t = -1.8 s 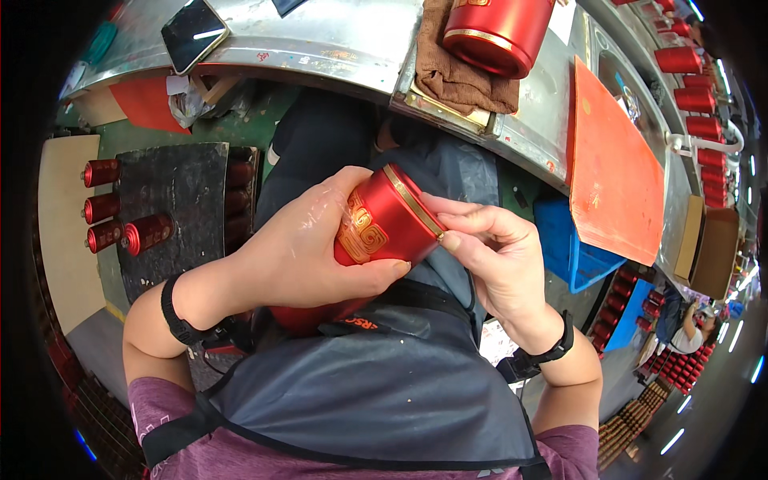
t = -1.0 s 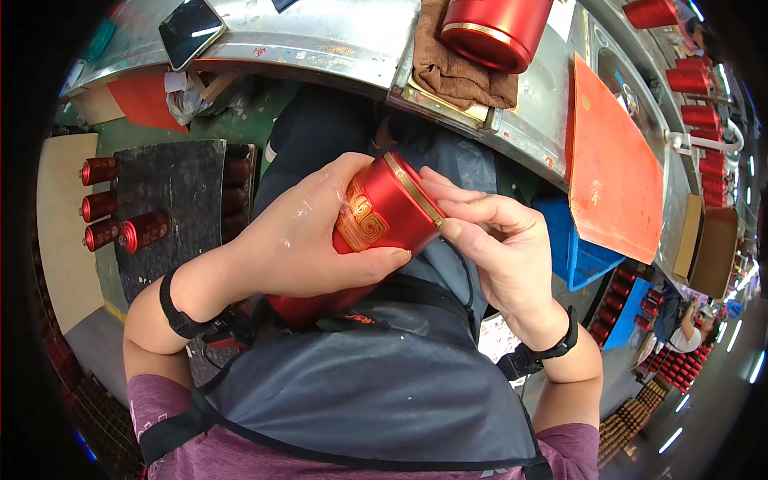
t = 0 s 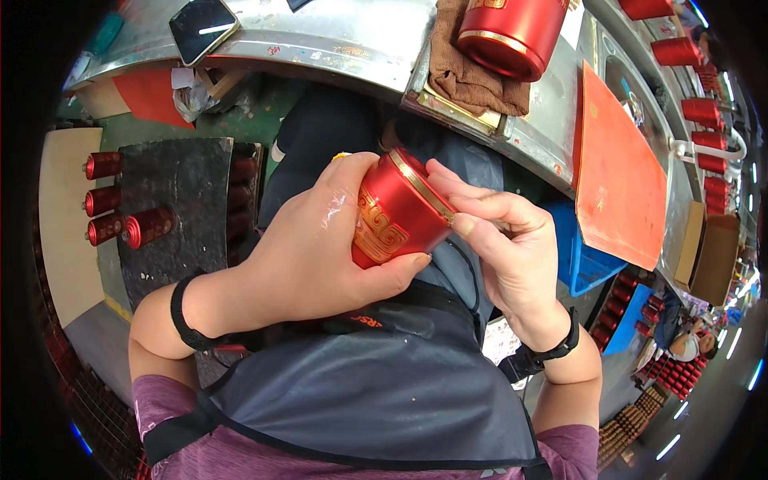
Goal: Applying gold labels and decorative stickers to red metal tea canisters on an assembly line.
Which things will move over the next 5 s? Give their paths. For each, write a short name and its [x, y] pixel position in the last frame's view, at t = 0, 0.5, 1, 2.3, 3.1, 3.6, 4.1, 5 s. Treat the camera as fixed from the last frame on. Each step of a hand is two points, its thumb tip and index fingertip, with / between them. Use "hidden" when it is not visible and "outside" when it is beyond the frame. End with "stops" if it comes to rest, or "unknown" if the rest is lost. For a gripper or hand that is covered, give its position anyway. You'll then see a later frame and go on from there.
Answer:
red metal tea canister with gold labels: [372, 234] [389, 225] [365, 222] [374, 223] [362, 216] stops
left hand: [412, 264]/[381, 167] [415, 256]/[399, 148] [378, 238]/[413, 165] [408, 252]/[384, 151] [383, 226]/[404, 146] [389, 230]/[410, 153] [368, 207]/[412, 160] [404, 241]/[398, 155]
right hand: [455, 229]/[450, 206] [460, 216]/[458, 197] [457, 223]/[443, 193] [447, 218]/[446, 200] [449, 210]/[437, 177] [450, 210]/[442, 187] [446, 201]/[437, 177] [438, 201]/[430, 185]

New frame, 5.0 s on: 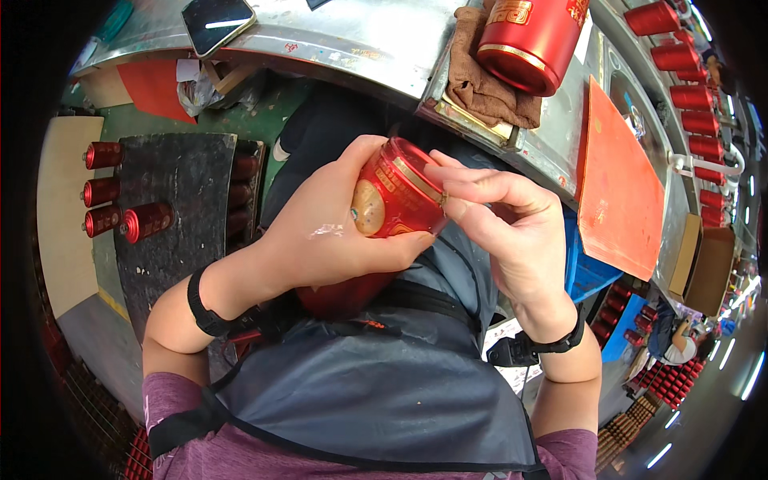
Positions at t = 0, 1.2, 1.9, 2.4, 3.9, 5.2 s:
left hand: [416, 246]/[412, 161] [416, 241]/[412, 163] [417, 239]/[397, 151] [390, 232]/[407, 169] [417, 235]/[387, 155] [411, 228]/[390, 158]
right hand: [453, 209]/[446, 193] [456, 208]/[448, 183] [454, 208]/[451, 191] [454, 232]/[449, 203] [452, 205]/[445, 185] [449, 204]/[445, 182]

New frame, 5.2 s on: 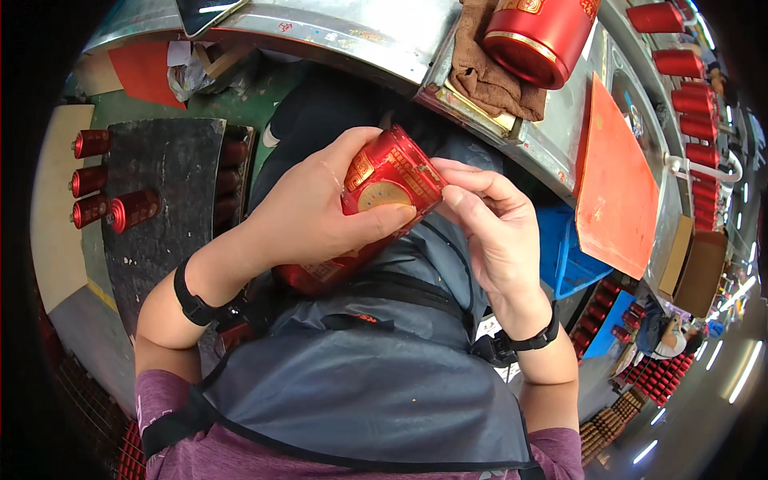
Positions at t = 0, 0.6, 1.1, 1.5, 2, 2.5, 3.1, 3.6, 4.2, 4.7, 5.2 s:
red metal tea canister with gold labels: [362, 210] [370, 209] [370, 209] [362, 210] [367, 211] [370, 208] [431, 191] [437, 254] [439, 262] [436, 257] [437, 250]
left hand: [408, 220]/[386, 145] [405, 221]/[382, 136] [392, 221]/[386, 142] [403, 221]/[388, 146] [397, 222]/[394, 145] [399, 222]/[387, 139] [427, 195]/[435, 98] [372, 208]/[408, 177] [389, 211]/[413, 195] [389, 208]/[417, 187] [392, 203]/[422, 182]
right hand: [447, 195]/[445, 172] [451, 189]/[447, 175] [449, 201]/[450, 189] [446, 200]/[446, 186] [447, 199]/[446, 190] [442, 185]/[441, 174] [416, 248]/[433, 135] [440, 295]/[430, 178] [451, 314]/[454, 175] [437, 316]/[459, 172] unknown

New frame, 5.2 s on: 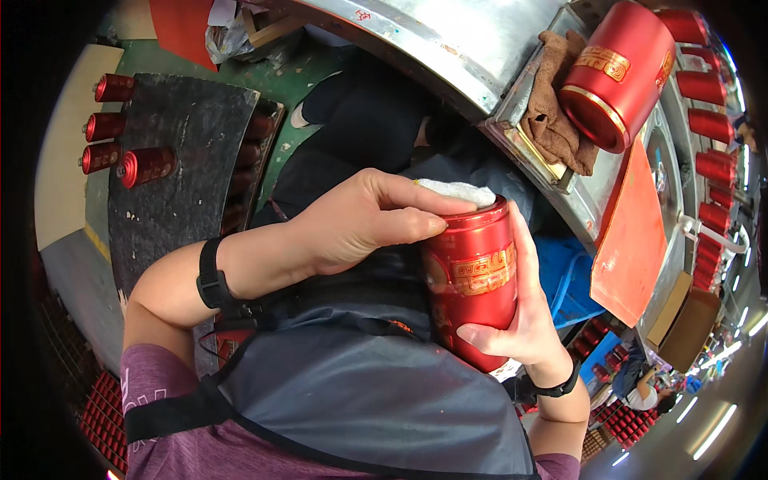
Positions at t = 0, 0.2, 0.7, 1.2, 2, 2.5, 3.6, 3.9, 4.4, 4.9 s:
red metal tea canister with gold labels: [473, 282] [476, 280] [473, 280] [475, 285] [474, 282] [472, 281] [467, 281] [458, 277] [459, 281] [468, 282]
left hand: [439, 228]/[470, 212] [454, 216]/[479, 203] [438, 217]/[468, 199] [459, 217]/[481, 213] [450, 221]/[473, 214] [443, 227]/[468, 212] [435, 237]/[452, 227] [441, 216]/[437, 211] [413, 227]/[409, 210] [420, 250]/[436, 231]

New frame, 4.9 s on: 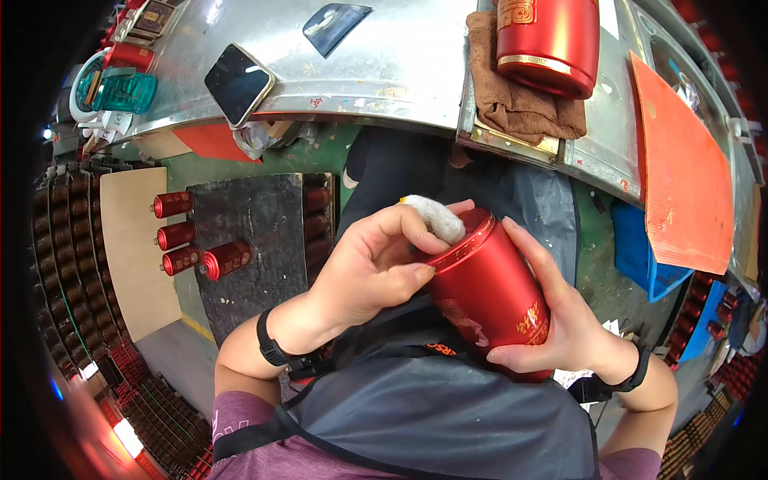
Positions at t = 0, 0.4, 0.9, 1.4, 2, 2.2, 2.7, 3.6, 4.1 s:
red metal tea canister with gold labels: [487, 294] [491, 291] [485, 292] [497, 301] [500, 282] [500, 281] [494, 279] [482, 288] [484, 289]
left hand: [431, 277]/[432, 259] [441, 266]/[430, 254] [441, 254]/[441, 243] [431, 268]/[463, 234] [449, 249]/[480, 210] [445, 241]/[477, 200] [441, 244]/[470, 202] [422, 264]/[431, 251] [426, 265]/[433, 255]
right hand: [494, 359]/[505, 223] [481, 358]/[512, 229] [472, 355]/[508, 230] [498, 348]/[469, 243] [471, 343]/[522, 201] [473, 340]/[519, 200] [471, 336]/[515, 202] [465, 344]/[505, 210] [466, 346]/[507, 209]

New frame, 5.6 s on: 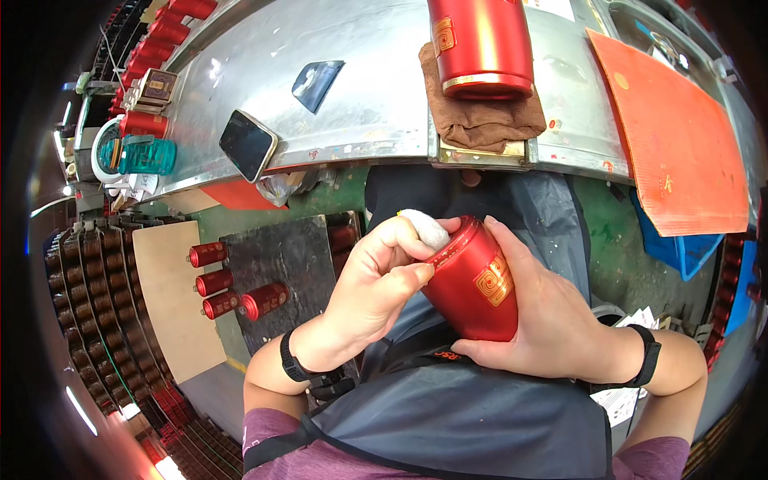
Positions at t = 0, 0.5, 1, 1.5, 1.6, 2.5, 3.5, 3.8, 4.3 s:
red metal tea canister with gold labels: [478, 292] [487, 299] [487, 299] [487, 297] [484, 299] [479, 301] [478, 300] [476, 297] [494, 304]
left hand: [427, 270]/[427, 257] [418, 265]/[412, 260] [428, 275]/[425, 266] [432, 275]/[424, 269] [428, 278]/[420, 273] [430, 277]/[430, 267] [426, 283]/[428, 268] [427, 283]/[437, 264] [432, 283]/[435, 270]
right hand: [466, 348]/[495, 220] [487, 340]/[471, 215] [485, 353]/[490, 211] [484, 356]/[492, 214] [484, 359]/[490, 217] [474, 362]/[488, 219] [473, 364]/[488, 219] [473, 361]/[488, 218] [496, 360]/[496, 219]

